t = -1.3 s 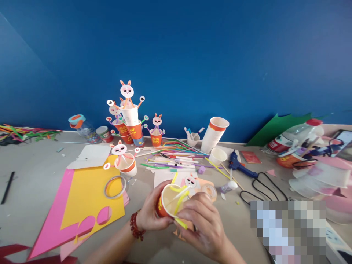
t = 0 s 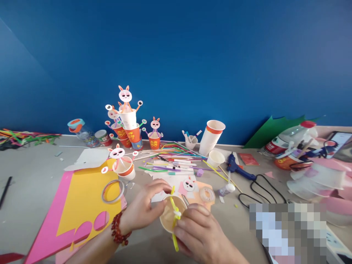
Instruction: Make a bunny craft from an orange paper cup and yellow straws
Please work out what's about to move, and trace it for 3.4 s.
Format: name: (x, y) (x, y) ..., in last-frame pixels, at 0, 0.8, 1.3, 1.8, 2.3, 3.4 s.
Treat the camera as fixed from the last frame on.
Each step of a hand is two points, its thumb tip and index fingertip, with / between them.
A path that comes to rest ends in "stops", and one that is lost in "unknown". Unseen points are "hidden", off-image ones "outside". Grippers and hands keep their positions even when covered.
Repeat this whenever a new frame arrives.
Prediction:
left hand: (167, 199)/(174, 194) (169, 199)/(173, 195) (167, 198)/(172, 196) (167, 196)/(171, 196) (166, 196)/(171, 196) (166, 192)/(169, 195)

